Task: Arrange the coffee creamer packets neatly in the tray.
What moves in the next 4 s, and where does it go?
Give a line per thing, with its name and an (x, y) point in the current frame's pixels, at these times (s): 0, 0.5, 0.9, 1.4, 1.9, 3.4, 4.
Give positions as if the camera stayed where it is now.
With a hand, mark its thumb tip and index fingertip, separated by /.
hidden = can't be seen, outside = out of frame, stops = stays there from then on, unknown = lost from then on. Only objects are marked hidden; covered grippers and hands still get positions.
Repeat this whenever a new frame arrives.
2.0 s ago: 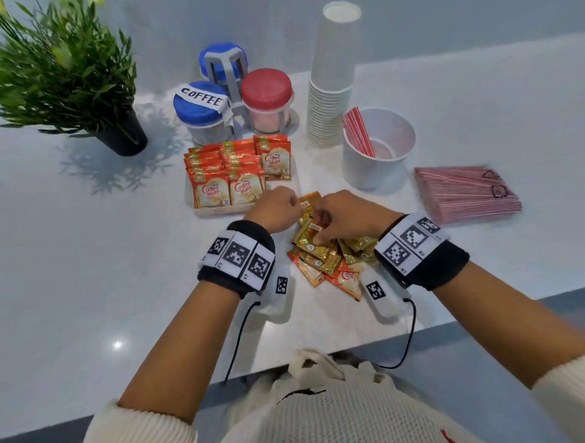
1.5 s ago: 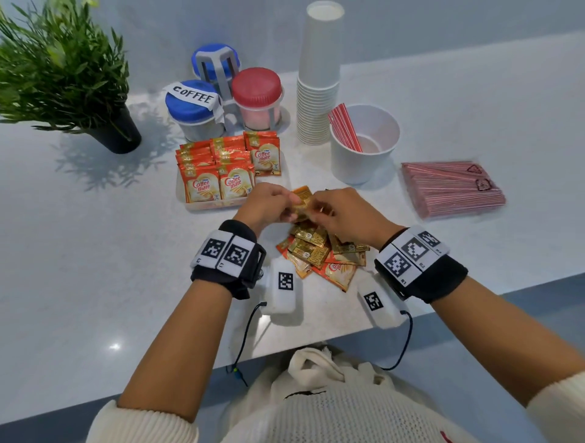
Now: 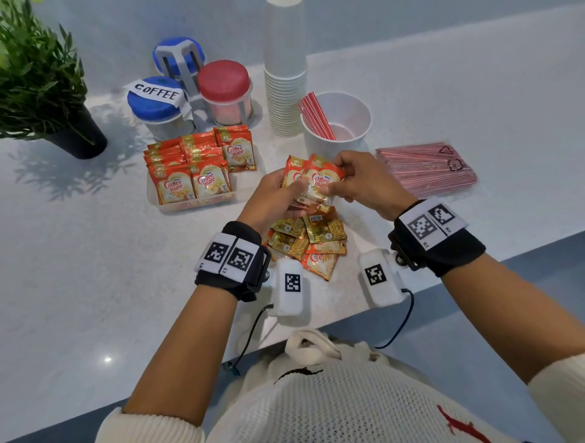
orange creamer packet: (294, 173) (279, 180) (262, 178) (264, 167) hidden hidden hidden
orange creamer packet: (321, 181) (302, 190) (285, 183) (277, 168) hidden hidden hidden
orange creamer packet: (324, 227) (321, 229) (331, 196) (304, 176) (268, 165) (235, 162) (247, 159)
left hand: (307, 176)/(311, 173) (294, 186)/(296, 178) (278, 181)/(281, 172) (273, 169)/(280, 161) (273, 164)/(265, 152) (237, 178)/(205, 132) (244, 154)/(248, 159)
right hand: (318, 189)/(324, 175) (322, 246)/(314, 216) (335, 198)/(333, 200) (299, 192)/(303, 172) (276, 190)/(274, 160) (248, 172)/(231, 122) (277, 186)/(290, 174)

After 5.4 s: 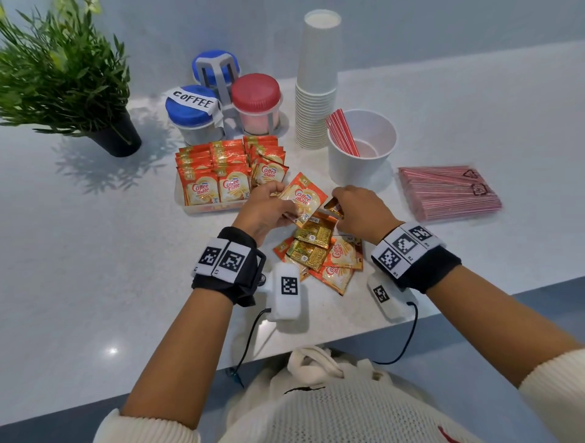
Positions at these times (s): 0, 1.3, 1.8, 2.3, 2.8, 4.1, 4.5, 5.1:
orange creamer packet: (303, 197) (277, 185) hidden hidden hidden hidden hidden hidden
orange creamer packet: (334, 209) (310, 178) (293, 189) (274, 187) (273, 184) hidden hidden hidden
orange creamer packet: (314, 231) (314, 231) (314, 231) (310, 232) (305, 195) (263, 177) stops
left hand: (300, 209)/(297, 193) (290, 193)/(291, 186) (302, 199)/(303, 190) (277, 190)/(278, 181) (275, 189)/(280, 179) (250, 179)/(239, 143) (256, 189)/(239, 144) (266, 188)/(236, 142)
right hand: (338, 218)/(336, 202) (313, 192)/(311, 186) (307, 186)/(301, 172) (312, 255)/(299, 219) (306, 196)/(305, 194) (272, 174)/(272, 168) (268, 169)/(261, 160) (264, 181)/(266, 133)

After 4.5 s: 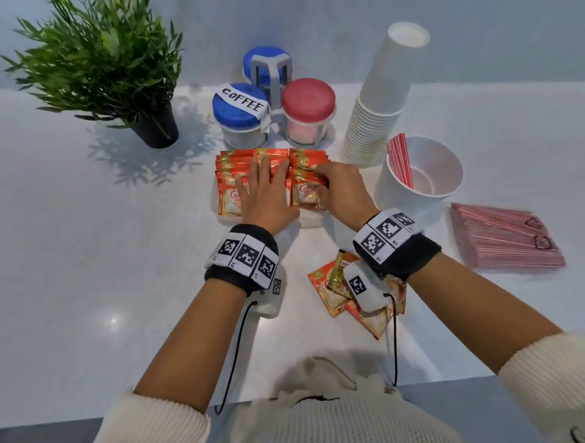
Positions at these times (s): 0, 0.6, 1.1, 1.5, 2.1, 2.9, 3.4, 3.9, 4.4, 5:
orange creamer packet: (341, 273) (341, 273) (341, 273) (341, 273) (352, 262) (330, 229) (296, 236) (292, 228) hidden hidden
orange creamer packet: (326, 288) (326, 288) (326, 288) (326, 288) (326, 288) (326, 288) (327, 268) (323, 235) (317, 227) (313, 194)
left hand: (295, 205)/(285, 154) (306, 206)/(281, 152) (309, 207)/(286, 151) (332, 206)/(319, 169) (344, 248)/(341, 258) (337, 233)/(340, 223) (299, 235)/(305, 224) (295, 235)/(306, 215) (312, 228)/(312, 203) (290, 182)/(285, 161)
right hand: (313, 187)/(307, 175) (306, 198)/(315, 147) (308, 196)/(309, 150) (351, 216)/(343, 205) (356, 266)/(361, 259) (347, 242)/(353, 239) (330, 277)/(336, 263) (336, 234)/(334, 237) (319, 227)/(328, 217) (324, 191)/(325, 183)

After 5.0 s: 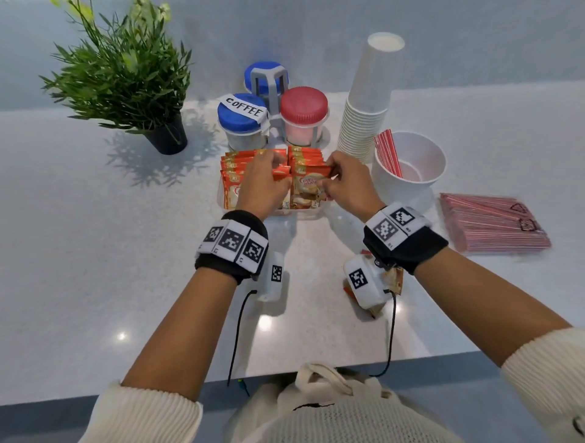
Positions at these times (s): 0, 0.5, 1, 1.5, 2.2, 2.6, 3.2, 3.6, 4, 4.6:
orange creamer packet: (394, 279) (394, 279) (394, 279) (394, 279) (388, 271) (389, 257) (321, 211) (261, 180) (233, 199) (227, 187)
left hand: (288, 176)/(283, 158) (295, 198)/(282, 166) (296, 196)/(284, 161) (301, 196)/(283, 161) (371, 267)/(363, 250) (372, 256)/(356, 243) (307, 207)/(302, 205) (215, 189)/(220, 185) (223, 197)/(225, 190) (240, 196)/(231, 152)
right hand: (319, 182)/(319, 174) (305, 196)/(300, 183) (314, 191)/(314, 169) (309, 195)/(306, 157) (380, 280)/(383, 250) (388, 250)/(393, 246) (323, 209)/(323, 200) (270, 181)/(270, 175) (251, 198)/(247, 195) (245, 194)/(244, 181)

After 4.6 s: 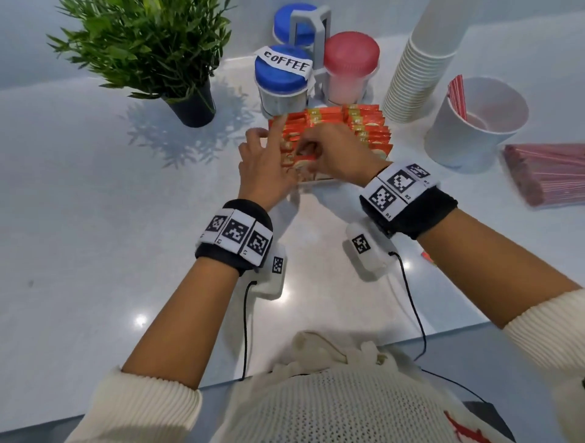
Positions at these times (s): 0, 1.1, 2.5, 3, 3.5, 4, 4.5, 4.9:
orange creamer packet: (428, 258) (428, 258) (451, 263) (379, 169) (328, 129) (331, 164) stops
left hand: (297, 167)/(282, 116) (289, 163)/(289, 140) (430, 250)/(416, 226) (361, 164)/(363, 164) (329, 147)/(313, 118) (314, 162)/(306, 141) (314, 160)/(298, 143) (325, 164)/(296, 126)
right hand: (303, 165)/(298, 150) (330, 159)/(329, 142) (446, 242)/(445, 245) (387, 185)/(399, 177) (336, 149)/(344, 138) (341, 172)/(349, 169) (350, 164)/(352, 166) (359, 150)/(356, 157)

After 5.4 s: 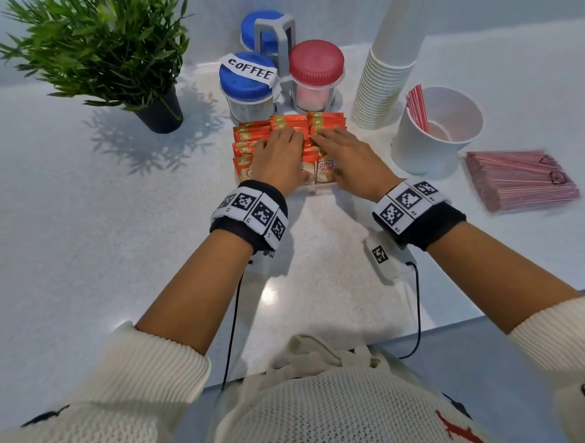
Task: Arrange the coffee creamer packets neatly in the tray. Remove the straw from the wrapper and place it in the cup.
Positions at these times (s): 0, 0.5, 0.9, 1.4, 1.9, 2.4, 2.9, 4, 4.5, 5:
bag of red striped straws: (521, 180) (521, 180) (521, 180) (515, 181) (491, 184) (486, 196) (478, 202) (450, 222) (451, 225) (444, 224)
left hand: (311, 169)/(300, 127) (310, 174)/(299, 127) (374, 131)/(364, 105) (517, 167)/(508, 158) (504, 223)/(494, 175) (479, 209)/(487, 186) (479, 175)/(474, 191) (481, 220)/(461, 197) (479, 216)/(453, 197) (474, 227)/(442, 201)
right hand: (330, 172)/(315, 133) (338, 170)/(326, 131) (411, 133)/(409, 105) (543, 172)/(541, 156) (525, 190)/(524, 168) (534, 199)/(533, 183) (555, 187)/(549, 186) (518, 219)/(535, 230) (531, 208)/(531, 200) (517, 201)/(515, 203)

